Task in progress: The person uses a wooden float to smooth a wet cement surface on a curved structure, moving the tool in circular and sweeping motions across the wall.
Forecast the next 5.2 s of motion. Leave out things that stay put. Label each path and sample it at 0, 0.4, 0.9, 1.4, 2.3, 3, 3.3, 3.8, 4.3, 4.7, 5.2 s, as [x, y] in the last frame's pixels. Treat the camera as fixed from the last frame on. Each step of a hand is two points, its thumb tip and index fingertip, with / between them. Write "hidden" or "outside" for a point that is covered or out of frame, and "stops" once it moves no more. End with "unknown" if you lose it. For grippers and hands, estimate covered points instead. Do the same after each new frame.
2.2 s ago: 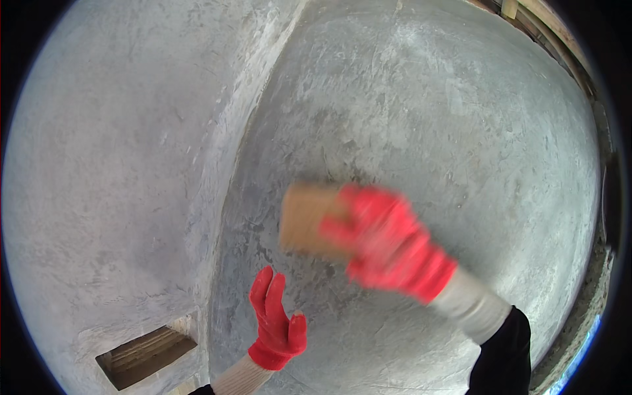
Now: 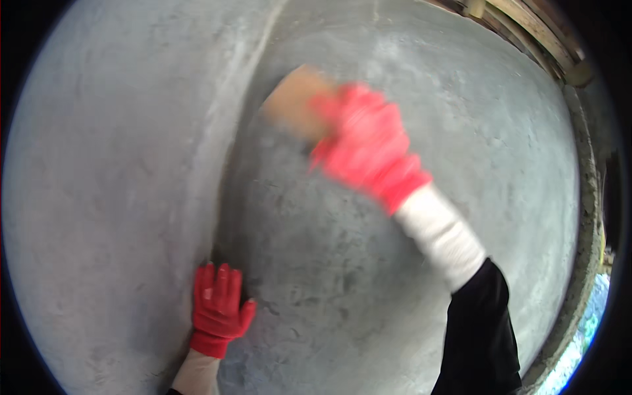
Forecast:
wooden float block: [314, 111] [516, 151] [547, 241] [529, 299] [562, 183] [521, 233] [570, 149] [551, 173] [544, 197] [428, 256] [421, 172]
left hand: [251, 298]/[234, 268] [243, 294]/[228, 264] [465, 285]/[470, 242] [468, 274]/[475, 238] [474, 275]/[475, 240] [465, 277]/[464, 243] [475, 279]/[477, 245] [443, 285]/[440, 247] [413, 292]/[401, 252] [397, 299]/[379, 259] [406, 314]/[401, 280]
right hand: [355, 123]/[359, 94] [509, 174]/[524, 141] [533, 276]/[552, 246] [525, 320]/[547, 292] [553, 206]/[566, 183] [533, 249]/[543, 218] [565, 149]/[574, 138] [547, 196]/[558, 167] [538, 223]/[552, 191] [450, 283]/[447, 244] [442, 220]/[445, 174]

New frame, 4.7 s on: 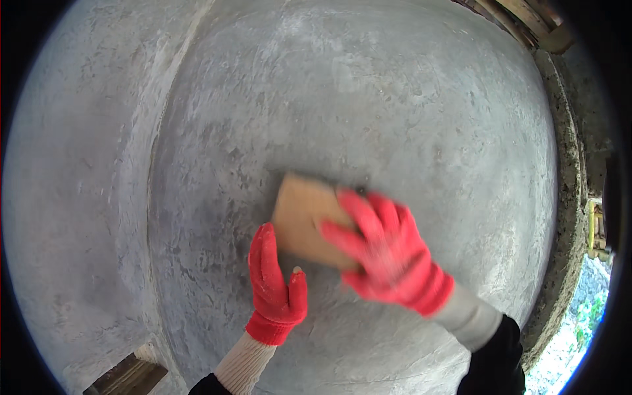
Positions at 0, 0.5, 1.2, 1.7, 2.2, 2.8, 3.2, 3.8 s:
wooden float block: [324, 225] [305, 138] [233, 210] [205, 125] [220, 78] [199, 215] [286, 285] [415, 338]
left hand: [296, 270]/[268, 228] [313, 287]/[293, 250] [238, 296]/[218, 265] [177, 236]/[163, 203] [183, 240]/[167, 206] [176, 254]/[156, 219] [277, 330]/[280, 292] [400, 350]/[395, 322]
right hand: [361, 257]/[341, 212] [341, 188]/[332, 138] [276, 237]/[247, 200] [235, 158]/[225, 122] [234, 110]/[234, 77] [235, 237]/[213, 207] [295, 324]/[285, 285] [395, 372]/[443, 349]

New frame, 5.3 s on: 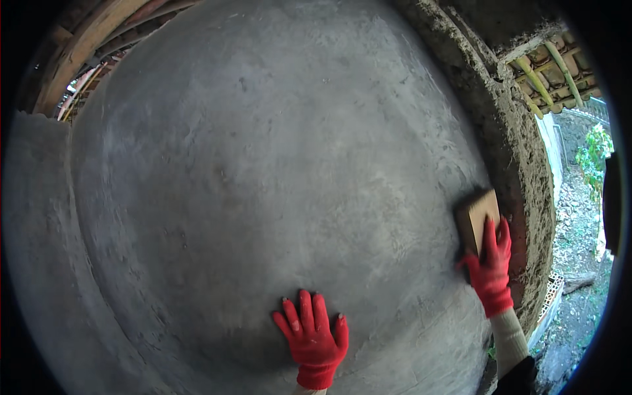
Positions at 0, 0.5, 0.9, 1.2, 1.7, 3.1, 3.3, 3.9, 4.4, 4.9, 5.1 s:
wooden float block: [479, 227] [487, 271] [481, 300] [461, 179] [469, 213] [436, 173] [446, 301] [446, 278] [421, 228] [395, 197] [417, 276]
left hand: [340, 316]/[314, 296] [340, 317]/[314, 296] [332, 318]/[307, 297] [330, 319]/[307, 299] [335, 320]/[312, 300] [330, 325]/[312, 306] [329, 331]/[315, 313] [319, 344]/[304, 326] [323, 353]/[310, 337] [322, 355]/[315, 340] [326, 355]/[321, 339]
right hand: [468, 257]/[490, 221] [471, 289]/[493, 258] [464, 315]/[490, 284] [455, 214]/[474, 166] [463, 237]/[480, 194] [427, 208]/[439, 158] [433, 325]/[450, 294] [430, 308]/[452, 271] [416, 262]/[435, 216] [392, 236]/[400, 185] [404, 309]/[424, 273]

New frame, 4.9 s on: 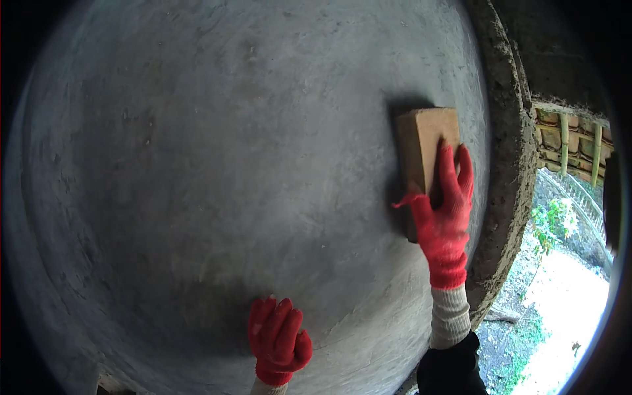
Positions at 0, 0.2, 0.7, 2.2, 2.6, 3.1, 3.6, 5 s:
wooden float block: [430, 166] [419, 255] [377, 209] [227, 266] [257, 314] [204, 165] [203, 216] [197, 320]
left hand: [298, 329]/[295, 309] [304, 329]/[303, 310] [302, 328]/[297, 309] [261, 372]/[222, 345] [283, 348]/[250, 331] [274, 237]/[232, 176] [263, 263]/[221, 224] [232, 327]/[193, 312]
right hand: [409, 205]/[441, 156] [393, 287]/[431, 253] [353, 260]/[385, 211] [233, 312]/[224, 269] [262, 352]/[256, 324] [347, 333]/[352, 304] [366, 294]/[374, 274] [306, 156]/[287, 139]

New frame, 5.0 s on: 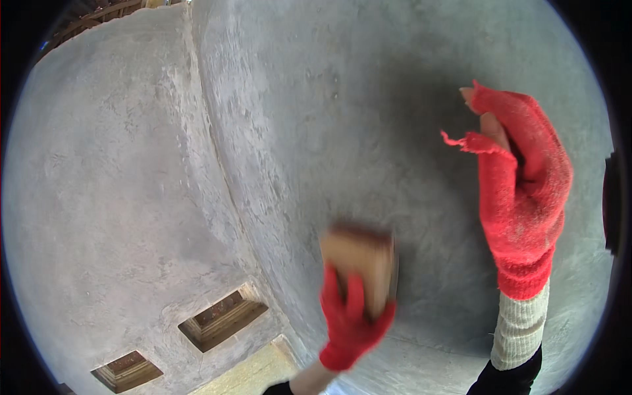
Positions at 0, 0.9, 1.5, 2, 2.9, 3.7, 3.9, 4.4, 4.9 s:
wooden float block: [359, 269] [345, 286] [334, 273] [325, 293] [263, 192] [278, 267] [243, 187] [254, 206] [263, 218]
left hand: [389, 288]/[357, 260] [368, 300]/[337, 275] [353, 290]/[325, 263] [347, 307]/[316, 287] [295, 216]/[258, 190] [300, 273]/[267, 253] [266, 204]/[234, 182] [275, 223]/[243, 198] [277, 228]/[244, 206]
right hand: [493, 124]/[472, 101] [446, 97]/[430, 85] [409, 122]/[405, 120] [412, 125]/[407, 119] [457, 125]/[448, 108] [466, 123]/[461, 101] [454, 133]/[452, 112] [411, 135]/[419, 141] [418, 128]/[422, 123]

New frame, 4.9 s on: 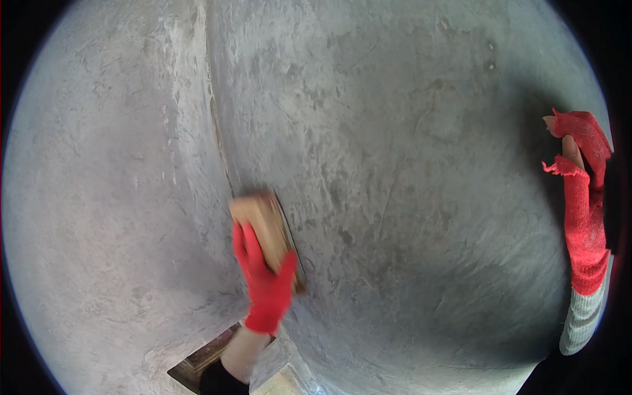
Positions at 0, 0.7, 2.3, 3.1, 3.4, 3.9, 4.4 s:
wooden float block: [266, 237] [288, 240] [344, 288] [376, 266] [447, 307] [388, 360] [348, 338]
left hand: [283, 251]/[237, 221] [320, 272]/[276, 235] [375, 321]/[345, 298] [415, 311]/[395, 288] [449, 341]/[458, 331] [401, 377]/[397, 368] [375, 354]/[352, 346]
right hand: [554, 135]/[540, 128] [560, 145]/[543, 125] [563, 138]/[549, 123] [549, 144]/[538, 152] [552, 145]/[542, 153] [549, 147]/[537, 147] [540, 143]/[527, 154]

